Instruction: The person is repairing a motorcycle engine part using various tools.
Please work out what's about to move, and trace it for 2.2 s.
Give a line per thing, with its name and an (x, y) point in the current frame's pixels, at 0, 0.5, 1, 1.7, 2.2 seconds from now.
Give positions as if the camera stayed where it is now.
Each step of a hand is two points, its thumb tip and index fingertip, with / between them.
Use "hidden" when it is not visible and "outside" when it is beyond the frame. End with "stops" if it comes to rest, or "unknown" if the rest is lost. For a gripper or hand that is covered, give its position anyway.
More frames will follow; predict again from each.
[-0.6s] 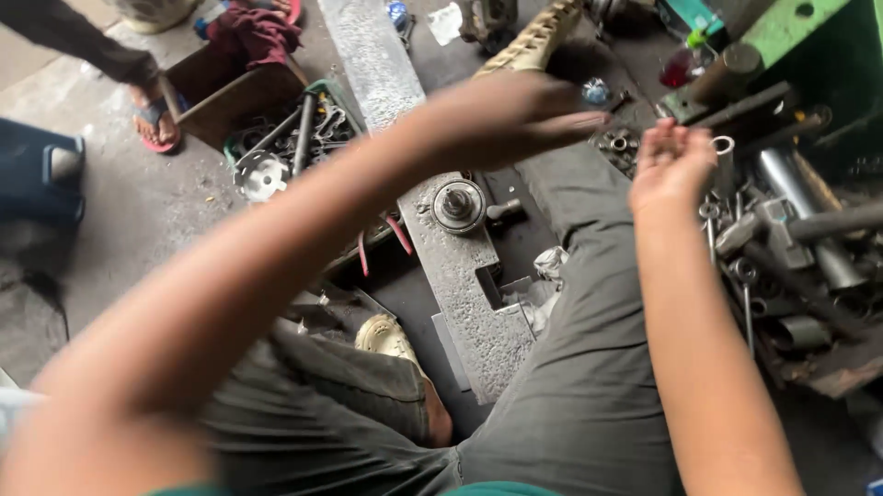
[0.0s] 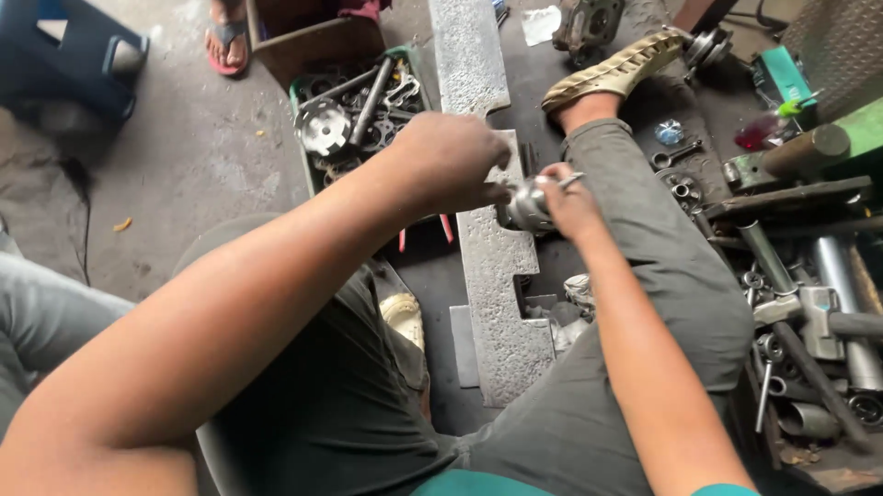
steel motorcycle crankshaft with connecting rod: (531, 205) (546, 182) (512, 182) (499, 109) (480, 117)
left hand: (501, 201)/(492, 167) (523, 228)/(534, 167) (522, 176)/(530, 151) (518, 137)/(524, 102) (516, 127)/(516, 97)
right hand: (543, 183)/(544, 173) (625, 186)/(567, 154) (615, 190)/(578, 155) (572, 315)/(504, 306) (600, 272)/(574, 267)

